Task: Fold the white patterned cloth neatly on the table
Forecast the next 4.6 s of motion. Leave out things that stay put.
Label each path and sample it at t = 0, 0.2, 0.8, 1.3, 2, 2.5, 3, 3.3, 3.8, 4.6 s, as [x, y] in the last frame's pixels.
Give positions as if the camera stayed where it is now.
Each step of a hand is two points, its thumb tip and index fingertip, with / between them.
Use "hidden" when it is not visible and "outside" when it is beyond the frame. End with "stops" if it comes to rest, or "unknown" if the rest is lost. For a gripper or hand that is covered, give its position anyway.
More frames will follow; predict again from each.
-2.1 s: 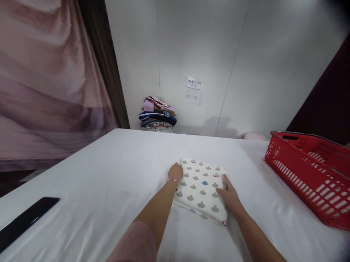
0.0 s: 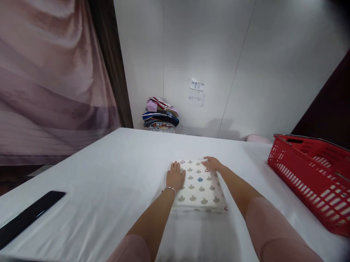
left hand: [184, 171]/[180, 163] [184, 171]/[180, 164] [184, 171]/[180, 163] [184, 171]/[180, 163] [181, 205]/[183, 191] [172, 202]/[181, 191] [170, 205]/[181, 193] [170, 207]/[180, 194] [166, 203]/[174, 195] [197, 223]/[196, 212]
right hand: [202, 162]/[203, 159] [204, 160]/[206, 162] [197, 169]/[198, 162] [210, 189]/[211, 180] [220, 209]/[221, 193] [222, 208]/[221, 192] [223, 206]/[221, 191] [223, 208]/[220, 192] [190, 200]/[190, 188] [215, 167]/[216, 158]

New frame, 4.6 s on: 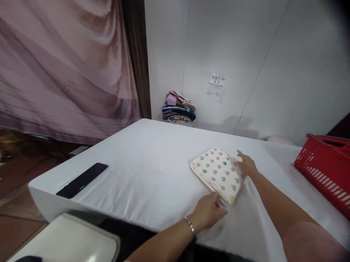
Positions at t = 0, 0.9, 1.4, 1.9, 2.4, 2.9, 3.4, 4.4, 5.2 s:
white patterned cloth: [218, 171] [220, 170] [219, 169] [218, 169] [219, 176] [218, 178] [219, 177] [219, 178] [221, 175]
left hand: [220, 205]/[217, 197] [191, 163]/[193, 164] [190, 165]/[195, 159] [199, 162]/[196, 162] [204, 177]/[200, 173] [209, 178]/[205, 168] [214, 174]/[208, 167] [211, 168]/[207, 159] [205, 171]/[200, 169]
right hand: [236, 160]/[237, 152] [219, 197]/[211, 184] [219, 197]/[211, 185] [221, 198]/[212, 184] [231, 200]/[226, 184] [226, 182]/[230, 173] [223, 172]/[227, 166] [227, 169]/[228, 163] unknown

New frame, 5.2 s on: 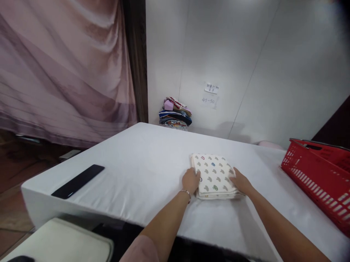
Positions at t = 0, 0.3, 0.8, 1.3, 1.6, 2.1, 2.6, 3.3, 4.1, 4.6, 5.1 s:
left hand: [199, 172]/[195, 171] [198, 175]/[196, 171] [196, 174]/[195, 171] [198, 173]/[195, 168] [209, 191]/[210, 185] [206, 192]/[208, 190] [202, 191]/[206, 191] [209, 183]/[208, 186] [209, 178]/[209, 174] [204, 166]/[201, 159] [203, 166]/[201, 159]

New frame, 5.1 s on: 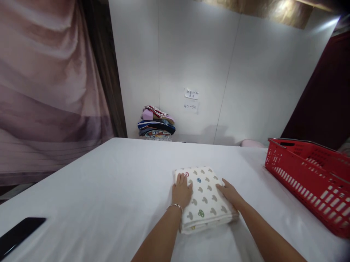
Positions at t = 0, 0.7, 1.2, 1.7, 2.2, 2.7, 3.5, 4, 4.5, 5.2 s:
white patterned cloth: [203, 196] [204, 198] [204, 197] [197, 195] [195, 196] [192, 196] [192, 195] [193, 196] [193, 199] [196, 185]
left hand: [190, 185]/[188, 176] [188, 192]/[177, 188] [185, 192]/[176, 187] [180, 192]/[170, 189] [177, 204]/[165, 196] [177, 210]/[167, 199] [175, 212]/[170, 199] [176, 210]/[171, 199] [179, 197]/[178, 193] [148, 179]/[155, 172]
right hand: [218, 184]/[223, 180] [219, 186]/[222, 184] [218, 187]/[221, 183] [215, 195]/[221, 189] [217, 207]/[220, 190] [179, 178]/[178, 171] [174, 178]/[175, 172] [191, 241]/[187, 211] [199, 218]/[192, 197] [212, 158]/[210, 146]

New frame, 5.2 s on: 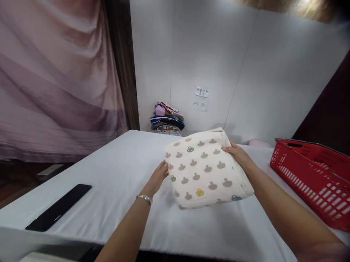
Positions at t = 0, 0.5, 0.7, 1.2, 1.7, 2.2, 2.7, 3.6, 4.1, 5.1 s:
white patterned cloth: [207, 170] [194, 182] [195, 181] [188, 176] stops
left hand: [168, 162]/[172, 159] [179, 176]/[173, 174] [178, 169]/[173, 164] [188, 177]/[186, 172] [202, 201]/[207, 190] [205, 200]/[209, 192] [210, 197]/[211, 188] [210, 185]/[206, 183] [206, 185]/[206, 186] [208, 181]/[208, 182]
right hand: [221, 149]/[219, 140] [211, 177]/[218, 170] [211, 174]/[217, 167] [207, 176]/[214, 170] [212, 164]/[210, 166] [209, 164]/[209, 167] [209, 166]/[211, 170] [209, 173]/[211, 174] [209, 172]/[212, 173] [207, 168]/[207, 170]

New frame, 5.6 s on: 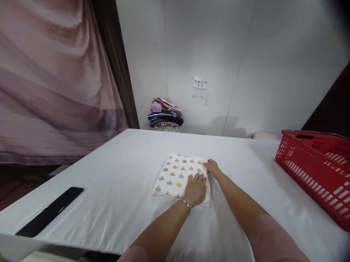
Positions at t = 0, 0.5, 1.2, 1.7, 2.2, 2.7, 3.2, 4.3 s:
left hand: [206, 186]/[208, 179] [198, 186]/[196, 174] [199, 185]/[196, 174] [199, 185]/[196, 175] [199, 186]/[196, 175] [198, 186]/[197, 178] [183, 203]/[184, 190] [159, 192]/[170, 181]
right hand: [204, 163]/[204, 164] [187, 167]/[185, 158] [189, 164]/[191, 159] [185, 161]/[187, 160] [187, 159]/[188, 159] [183, 167]/[182, 160] [185, 177]/[185, 167] [210, 205]/[194, 192]

